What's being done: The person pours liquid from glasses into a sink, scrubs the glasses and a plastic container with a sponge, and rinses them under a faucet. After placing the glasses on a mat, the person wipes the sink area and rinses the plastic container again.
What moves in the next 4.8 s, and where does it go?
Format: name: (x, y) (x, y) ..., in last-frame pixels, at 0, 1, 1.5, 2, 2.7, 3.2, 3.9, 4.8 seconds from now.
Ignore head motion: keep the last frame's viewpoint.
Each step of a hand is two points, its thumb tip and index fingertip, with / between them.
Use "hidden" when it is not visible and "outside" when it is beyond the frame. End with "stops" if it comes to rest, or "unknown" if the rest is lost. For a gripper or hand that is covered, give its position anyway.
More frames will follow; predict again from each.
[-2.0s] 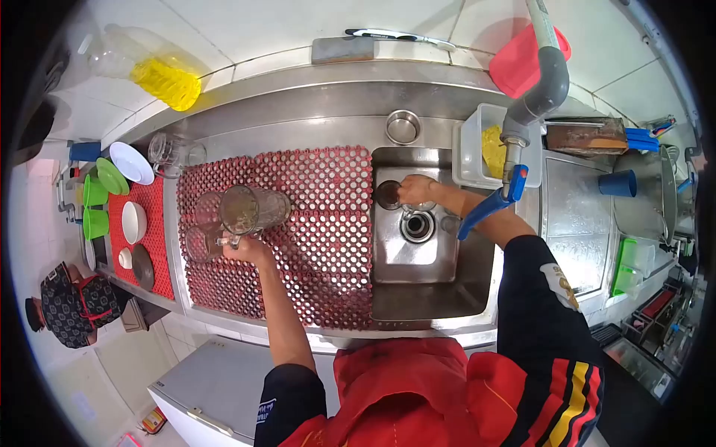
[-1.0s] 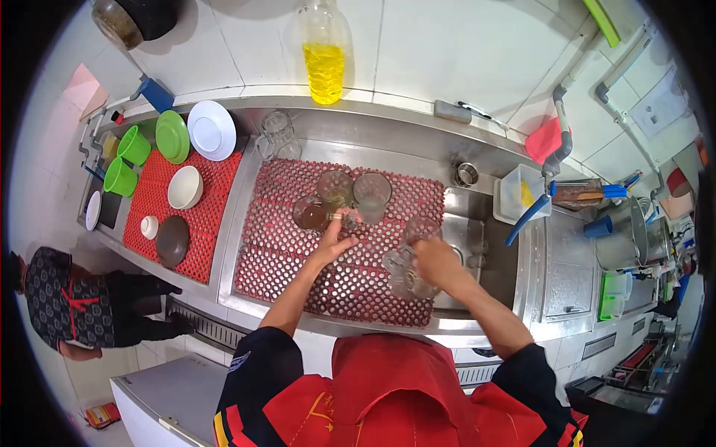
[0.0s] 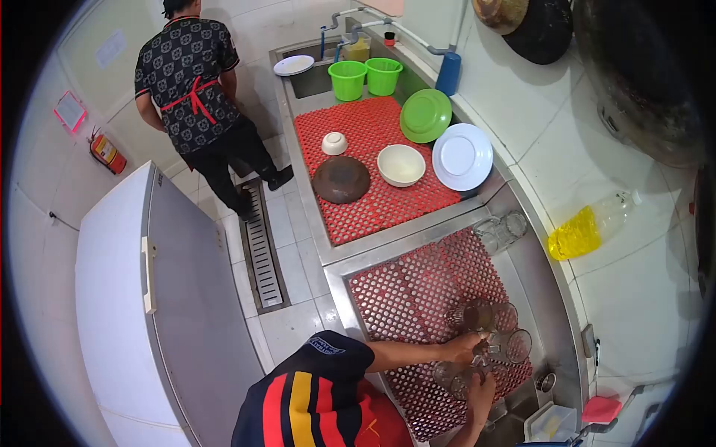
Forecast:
bunch of glass mugs: (492, 330) (479, 344) (480, 346) (482, 354) (465, 384) (465, 382) (464, 382) (489, 405)
left hand: (487, 351)/(496, 344) (484, 352)/(482, 347) (483, 351)/(484, 347) (485, 358)/(482, 353) (467, 389)/(466, 384) (453, 390)/(456, 382) (461, 392)/(460, 386) (490, 412)/(493, 407)
right hand: (477, 376)/(479, 372) (475, 431)/(478, 423) (456, 446)/(458, 440) outside (470, 431)/(512, 412) (463, 417)/(500, 405) (458, 414)/(494, 408) outside

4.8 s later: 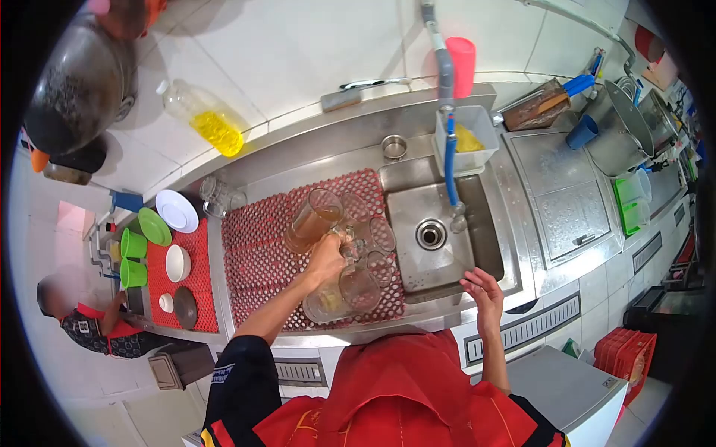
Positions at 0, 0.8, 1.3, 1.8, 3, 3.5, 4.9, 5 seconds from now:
bunch of glass mugs: (339, 255) (396, 219) (393, 221) (391, 240) (438, 233) (441, 232) (445, 235) (446, 234)
left hand: (349, 255)/(349, 247) (404, 222)/(399, 217) (402, 226)/(399, 217) (401, 252)/(398, 243) (446, 228)/(439, 232) (446, 234)/(441, 233) (449, 243)/(446, 236) (448, 248)/(446, 241)
right hand: (476, 286)/(476, 270) (534, 260)/(529, 248) (539, 201)/(530, 190) (447, 122)/(459, 130) (441, 131)/(447, 158) (443, 132)/(450, 157) (453, 117)/(462, 128) (458, 124)/(467, 117)

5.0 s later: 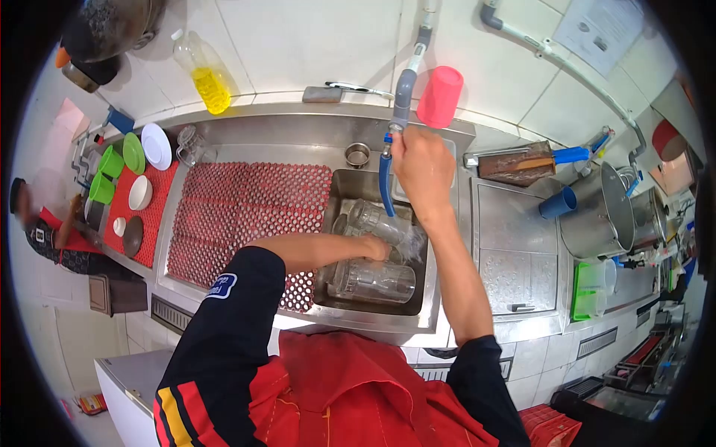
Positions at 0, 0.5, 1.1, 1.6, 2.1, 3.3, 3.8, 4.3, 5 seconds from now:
bunch of glass mugs: (377, 253) (356, 256) (282, 238) (291, 238) (278, 242) (292, 251) (290, 256) (299, 255) (298, 256)
yellow sponge: hidden hidden (419, 167) (435, 162) (280, 201) (338, 213) (330, 233) (334, 242) (434, 169)
left hand: (373, 266)/(375, 258) (356, 272)/(354, 266) (286, 248)/(280, 245) (293, 251)/(294, 242) (288, 252)/(294, 246) (299, 257)/(297, 257) (308, 260)/(306, 261) (309, 247)/(307, 260) (305, 243)/(304, 257)
right hand: (396, 144)/(409, 140) (385, 128)/(393, 143) (418, 181)/(421, 165) (431, 147)/(432, 158) (280, 208)/(279, 200) (329, 202)/(326, 193) (330, 246)/(328, 235) (339, 241)/(336, 236) (436, 170)/(439, 159)

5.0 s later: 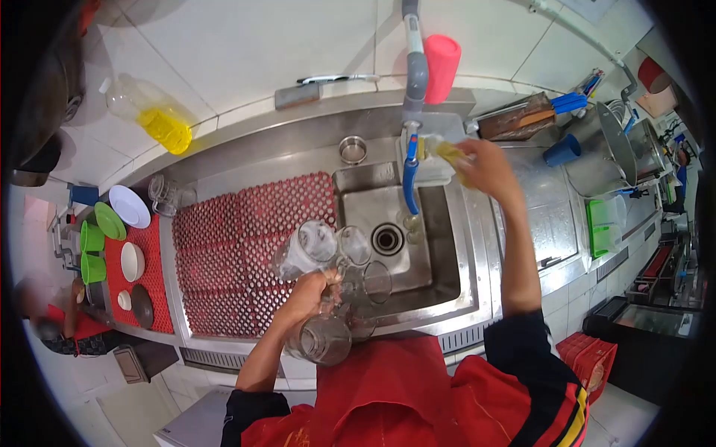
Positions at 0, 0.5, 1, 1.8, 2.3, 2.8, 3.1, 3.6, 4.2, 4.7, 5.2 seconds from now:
bunch of glass mugs: (332, 288) (335, 289) (334, 285) (332, 283) (335, 283) (335, 282) (337, 284) (332, 279) (336, 277) (346, 278) (347, 278)
yellow sponge: (453, 156) (378, 249) (373, 224) (386, 286) (361, 270) (407, 271) (392, 289) (458, 208) (449, 173) (390, 303) (401, 295)
left hand: (336, 273)/(339, 286) (346, 277)/(346, 290) (337, 271)/(337, 283) (342, 272)/(339, 282) (349, 272)/(349, 283) (342, 270)/(340, 276) (339, 265)/(338, 273) (336, 281)/(337, 277) (343, 284)/(343, 273) (360, 284)/(351, 273) (351, 272)/(353, 268)
right hand: (458, 159)/(458, 145) (396, 253)/(384, 248) (386, 238)/(379, 232) (401, 289)/(388, 281) (385, 279)/(370, 277) (409, 288)/(404, 278) (399, 277)/(390, 267) (469, 220)/(467, 206) (459, 176)/(454, 154) (401, 318)/(393, 315) (406, 307)/(404, 290)

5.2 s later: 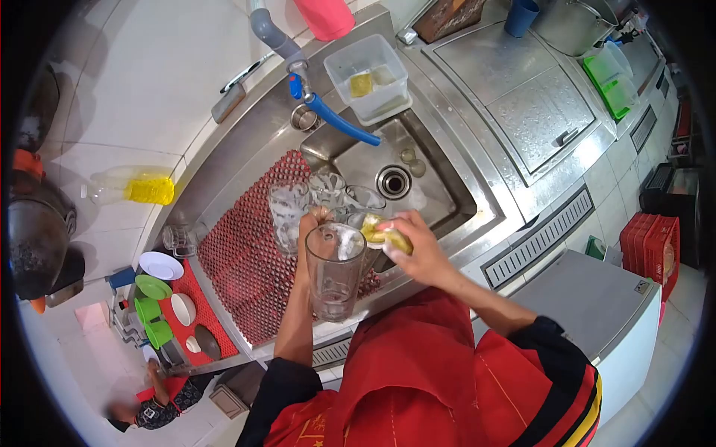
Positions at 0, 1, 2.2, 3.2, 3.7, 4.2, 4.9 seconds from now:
yellow sponge: (383, 234) (362, 222) (339, 261) (336, 191) (349, 269) (344, 301) (352, 265)
right hand: (394, 245)/(383, 227) (361, 232)/(365, 224) (344, 252)/(330, 246) (330, 203)/(324, 170) (358, 263)/(337, 259) (354, 302)/(341, 307) (373, 268)/(353, 282)

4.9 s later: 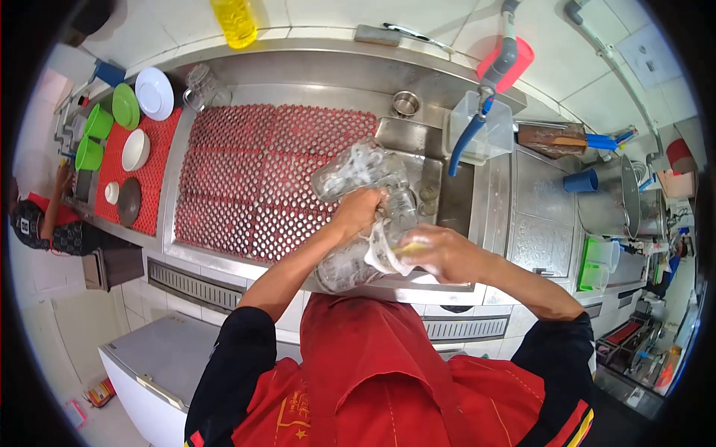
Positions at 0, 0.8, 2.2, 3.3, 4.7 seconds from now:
bunch of glass mugs: (364, 212) (360, 213) (352, 210) (355, 216) (364, 228)
yellow sponge: (409, 247) hidden (390, 211) (505, 134) (410, 189)
left hand: (387, 215)/(382, 206) (371, 197)/(372, 206) (358, 204)/(352, 208) (360, 224)/(358, 219) (375, 232)/(380, 229)
right hand: (421, 261)/(403, 260) (377, 256)/(360, 255) (390, 214)/(388, 216) (509, 137)/(512, 128) (410, 187)/(415, 170)

